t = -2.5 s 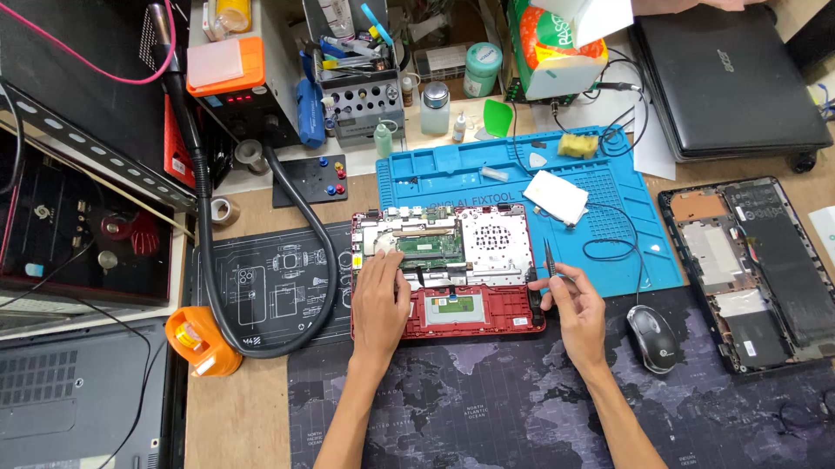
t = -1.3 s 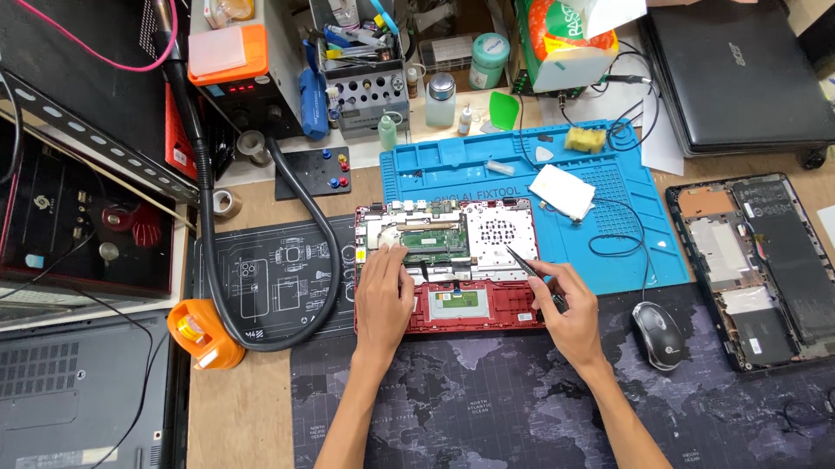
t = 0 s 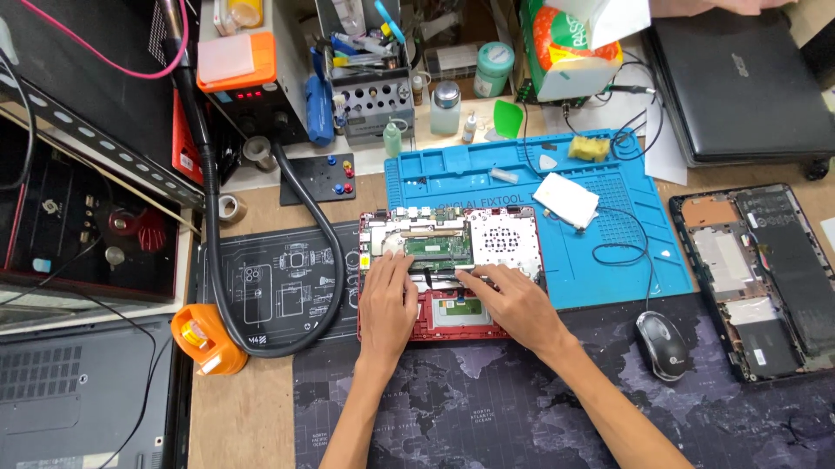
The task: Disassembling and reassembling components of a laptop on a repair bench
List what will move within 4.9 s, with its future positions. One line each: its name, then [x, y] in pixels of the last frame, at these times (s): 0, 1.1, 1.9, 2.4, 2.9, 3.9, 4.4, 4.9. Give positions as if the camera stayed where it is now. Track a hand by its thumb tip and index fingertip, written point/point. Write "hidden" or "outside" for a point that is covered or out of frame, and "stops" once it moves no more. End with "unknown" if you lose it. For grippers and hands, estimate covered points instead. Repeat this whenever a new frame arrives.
left hand: [406, 276]/[414, 258] [424, 268]/[420, 277] [422, 262]/[424, 260] [431, 266]/[426, 258] [414, 274]/[421, 258] [416, 293]/[418, 268] [416, 291]/[420, 269] [417, 293]/[426, 274]

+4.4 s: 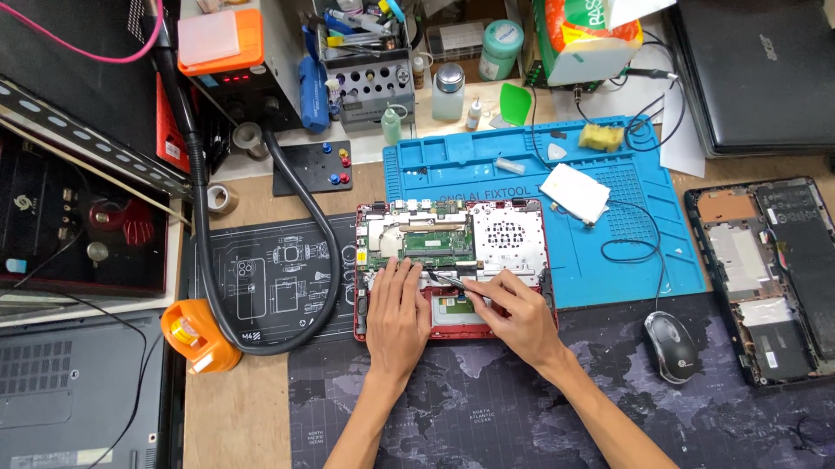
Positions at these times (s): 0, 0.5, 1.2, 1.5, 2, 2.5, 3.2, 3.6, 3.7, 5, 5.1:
metal tweezers: [455, 283] [455, 285] [455, 284] [455, 284] [455, 285] [457, 283] [471, 284] [573, 267] [585, 257] stops
left hand: [416, 289]/[420, 266] [417, 291]/[426, 271] [419, 292]/[428, 272] [419, 292]/[427, 271] [419, 293]/[427, 271] [418, 295]/[431, 261] [416, 293]/[428, 260] [430, 295]/[441, 271] [455, 303]/[468, 280] [469, 320]/[468, 291] [469, 321]/[464, 289]
right hand: [473, 293]/[465, 286] [473, 293]/[465, 288] [472, 291]/[461, 286] [472, 293]/[461, 287] [473, 292]/[462, 286] [471, 289]/[461, 285] [484, 299]/[478, 289] [582, 280]/[575, 270] [589, 280]/[578, 269] [583, 281]/[573, 274] [582, 281]/[574, 274]

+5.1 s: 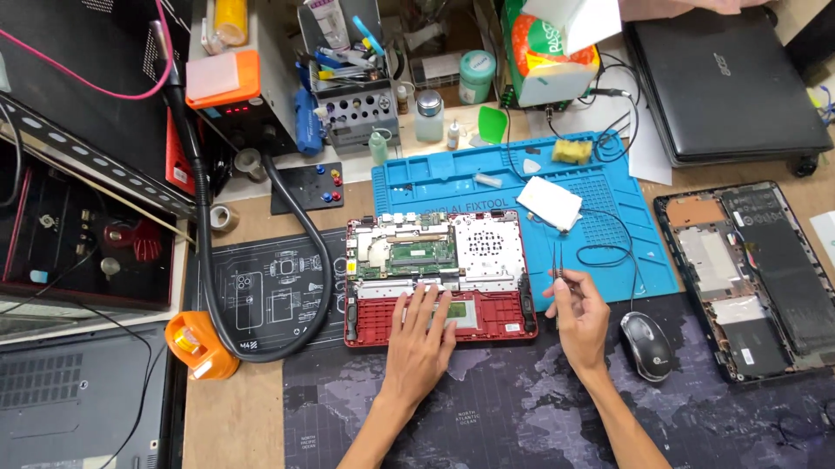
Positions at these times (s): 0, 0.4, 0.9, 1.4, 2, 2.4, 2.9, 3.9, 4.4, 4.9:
metal tweezers: [557, 263] [551, 266] [548, 271] [539, 283] [482, 292] [402, 294] [392, 293] stops
left hand: [455, 324]/[449, 293] [451, 325]/[445, 295] [360, 307]/[355, 284] [339, 311]/[338, 287] [337, 305]/[348, 288] [348, 298]/[360, 281] stops
right hand: [559, 282]/[552, 277] [553, 284]/[554, 277] [555, 282]/[547, 282] [544, 284]/[534, 297] [484, 298]/[487, 292] [412, 305]/[406, 291] [410, 305]/[405, 295] [413, 306]/[405, 300] stops

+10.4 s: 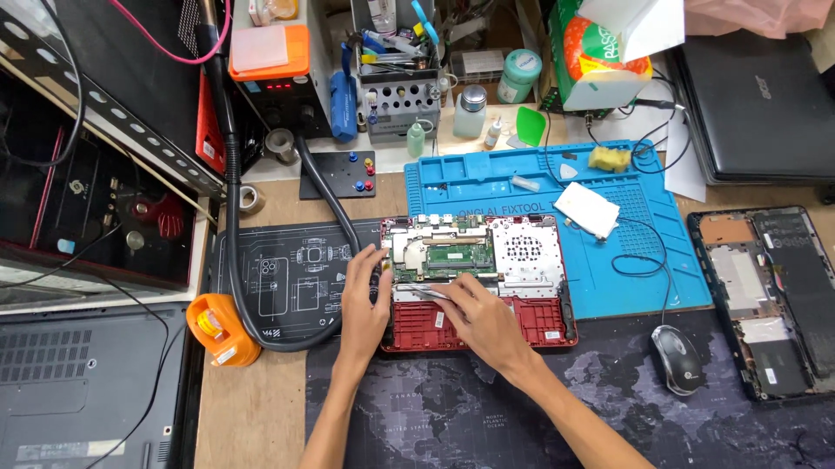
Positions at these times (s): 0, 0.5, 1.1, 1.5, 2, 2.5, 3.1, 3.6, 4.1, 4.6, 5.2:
metal tweezers: [432, 294] [468, 235] [436, 125] [420, 92] [417, 87] hidden hidden hidden hidden hidden hidden
left hand: [388, 272]/[389, 251] [388, 247]/[389, 225] [386, 247]/[393, 228] [384, 247]/[392, 228] [384, 246]/[392, 228] [384, 246]/[392, 229] [385, 247]/[394, 229] [387, 250]/[394, 231] [389, 280]/[395, 259] [397, 300]/[394, 276] [546, 296]/[552, 271]
right hand: [439, 301]/[434, 292] [469, 244]/[467, 229] [431, 127]/[435, 125] [424, 97]/[426, 93] [413, 93]/[413, 88] [413, 94]/[418, 96] [418, 132]/[429, 101] [529, 260]/[534, 238] [555, 289]/[558, 272] [553, 290]/[555, 280] [541, 323]/[547, 299]

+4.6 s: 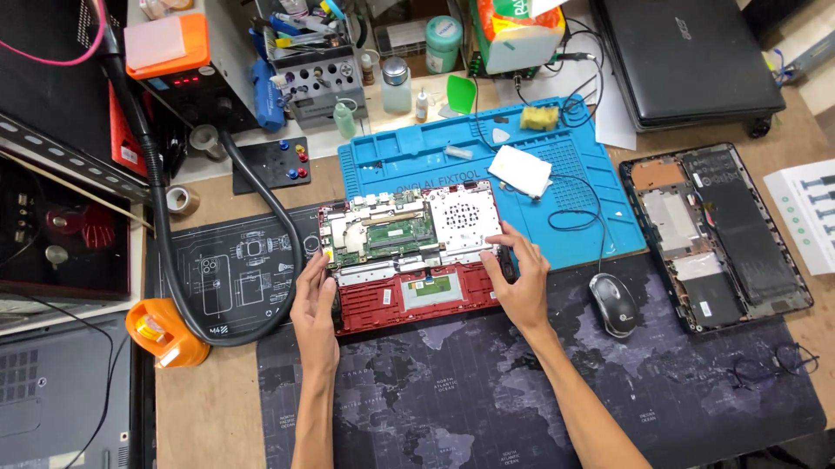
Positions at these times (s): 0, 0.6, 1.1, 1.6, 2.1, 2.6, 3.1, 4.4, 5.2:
black laptop bottom cover: [712, 237] [712, 237] [704, 241] [699, 248] [606, 262] [464, 282] [409, 300] hidden hidden
flat black laptop battery: [742, 228] [742, 228] [742, 228] [731, 236] [630, 225] [482, 237] [421, 251] [417, 288] [423, 241]
left hand: [331, 281]/[327, 257] [482, 258]/[485, 233] [505, 259]/[504, 236] [584, 253]/[595, 241] [572, 281]/[573, 262] [428, 323]/[418, 290] [383, 349]/[372, 326] unknown
right hand: [484, 251]/[486, 242] [478, 285]/[482, 261] [641, 243]/[647, 236] [663, 256]/[667, 250] [567, 306]/[569, 304] [442, 309]/[453, 277] [393, 315]/[398, 295] [413, 278]/[401, 267] [437, 224]/[439, 202]

